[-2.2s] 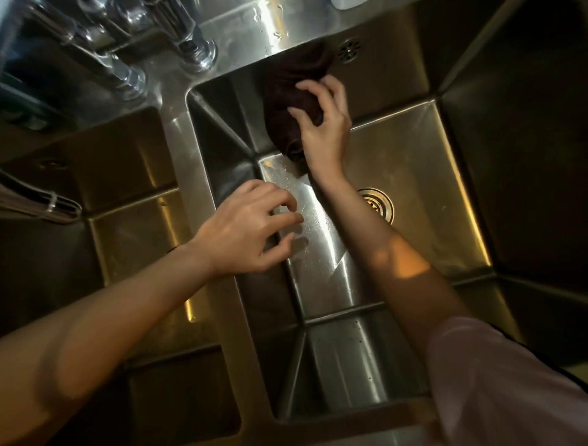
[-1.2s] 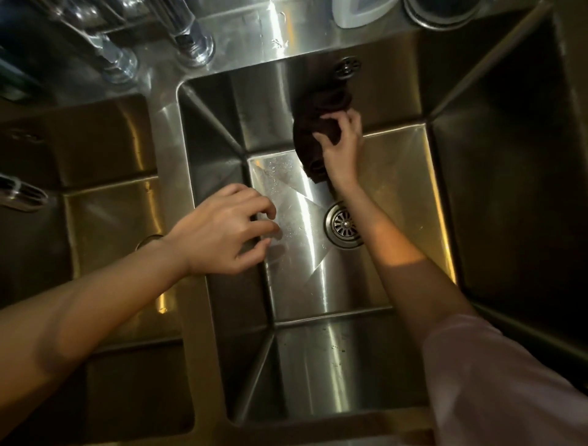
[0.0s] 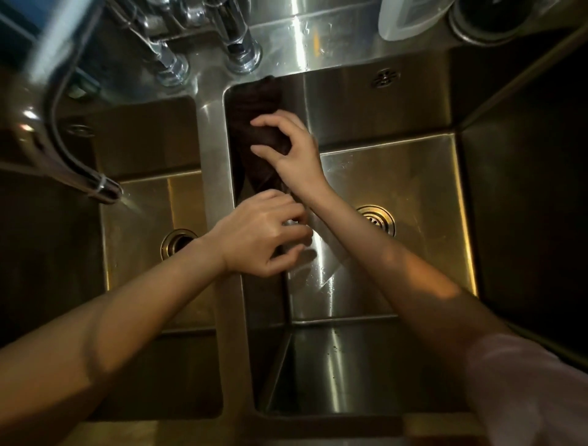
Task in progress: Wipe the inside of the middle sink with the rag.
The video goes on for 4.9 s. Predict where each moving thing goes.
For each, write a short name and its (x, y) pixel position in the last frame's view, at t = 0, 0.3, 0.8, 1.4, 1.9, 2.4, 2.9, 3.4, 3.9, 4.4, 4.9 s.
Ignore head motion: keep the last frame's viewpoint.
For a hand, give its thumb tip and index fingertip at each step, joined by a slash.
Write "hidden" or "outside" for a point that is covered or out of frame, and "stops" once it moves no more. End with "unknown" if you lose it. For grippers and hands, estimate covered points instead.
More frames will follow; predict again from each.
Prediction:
dark brown rag: (263, 136) (272, 163) (279, 177) (272, 183) (276, 197) (274, 196) (281, 195) (275, 204) (281, 217) (281, 242) (284, 243)
left hand: (305, 241)/(305, 234) (292, 250)/(294, 242) (298, 255)/(293, 246) (294, 293)/(287, 284) (299, 294)/(294, 285) (299, 297)/(287, 285) (300, 315)/(290, 300) (298, 317)/(291, 304) (299, 320)/(293, 307) (299, 336)/(296, 320) (292, 357)/(289, 339)
right hand: (256, 149)/(256, 126) (266, 170)/(268, 150) (275, 188)/(275, 172) (266, 194)/(269, 175) (272, 206)/(274, 188) (269, 210)/(269, 191) (278, 192)/(276, 177) (272, 215)/(270, 196) (277, 226)/(275, 208) (277, 256)/(275, 238) (279, 254)/(276, 236)

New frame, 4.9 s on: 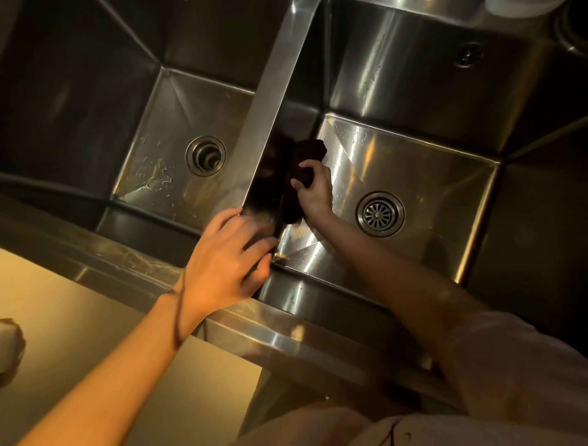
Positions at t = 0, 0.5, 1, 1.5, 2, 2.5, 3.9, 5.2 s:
dark brown rag: (301, 177) (289, 198) (292, 206) (283, 214) (283, 224) (271, 236) (285, 255) (298, 264)
left hand: (269, 247)/(272, 237) (256, 255)/(256, 245) (251, 260)/(250, 250) (235, 272)/(237, 262) (220, 284)/(224, 273) (213, 285)/(219, 273) (210, 286)/(209, 270) (241, 292)/(242, 276)
right hand: (292, 186)/(298, 167) (281, 210)/(286, 190) (282, 211)/(287, 193) (273, 223)/(282, 205) (270, 230)/(278, 214) (260, 247)/(269, 229) (291, 268)/(283, 253) (300, 269)/(280, 262)

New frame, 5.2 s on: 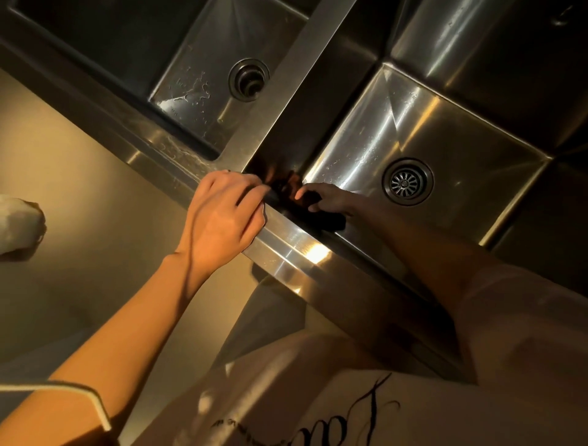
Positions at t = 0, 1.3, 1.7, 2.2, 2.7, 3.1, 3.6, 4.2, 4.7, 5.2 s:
dark brown rag: (314, 207) (340, 224) (326, 215) (324, 211) (349, 235) (350, 238) (392, 263) (375, 254) (442, 303) (399, 269)
left hand: (260, 196)/(264, 184) (298, 217)/(298, 204) (280, 208)/(282, 197) (288, 208)/(289, 199) (309, 211)/(311, 199) (307, 211)/(309, 200) (325, 216)/(328, 206) (336, 229)/(332, 215) (351, 233)/(351, 221) (360, 232)/(360, 221)
right hand: (315, 212)/(297, 200) (341, 231)/(319, 216) (323, 213)/(300, 203) (321, 212)/(299, 204) (358, 239)/(334, 222) (352, 237)/(336, 224) (400, 272)/(372, 247) (379, 257)/(360, 243) (451, 309)/(422, 287) (405, 270)/(383, 257)

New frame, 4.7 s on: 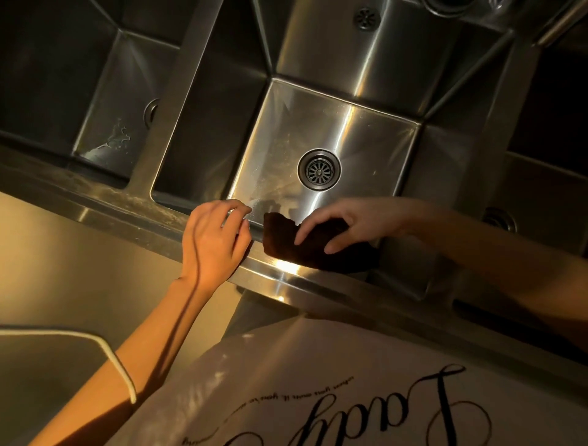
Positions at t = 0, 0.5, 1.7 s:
dark brown rag: (317, 246) (325, 242) (336, 246)
left hand: (242, 214)/(246, 207) (253, 213)/(256, 205) (272, 225)/(276, 211)
right hand: (328, 250)/(298, 238) (329, 242)/(311, 237) (347, 238)/(331, 244)

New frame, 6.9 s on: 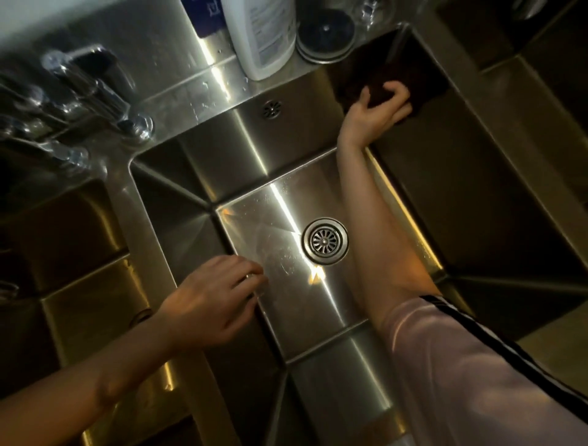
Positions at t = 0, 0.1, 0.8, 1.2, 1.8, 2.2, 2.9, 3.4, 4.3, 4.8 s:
dark brown rag: (386, 92) (380, 102) (331, 157) (242, 210) (300, 179) (362, 172) (252, 214) (265, 243) (312, 293) (316, 287)
right hand: (365, 102)/(385, 93) (356, 121)/(371, 109) (328, 163)/(338, 145) (234, 224)/(227, 211) (302, 192)/(293, 177) (364, 176)/(369, 157) (233, 225)/(251, 200) (253, 263)/(266, 243) (294, 306)/(323, 298) unknown

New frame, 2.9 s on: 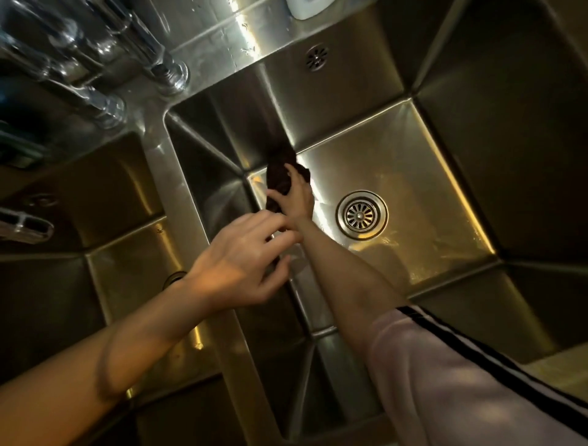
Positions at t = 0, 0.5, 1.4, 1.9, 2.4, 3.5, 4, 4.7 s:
dark brown rag: (285, 182) (297, 212) (344, 267) (349, 261) (353, 256) (329, 289) (392, 291) (431, 212)
left hand: (289, 256)/(294, 241) (291, 253)/(291, 242) (288, 258)/(296, 246) (289, 259)/(296, 250) (289, 256)/(296, 247) (296, 287)/(290, 275) (354, 297)/(348, 284) (379, 287)/(373, 269)
right hand: (265, 192)/(284, 167) (284, 232)/(298, 213) (325, 279)/(356, 273) unknown

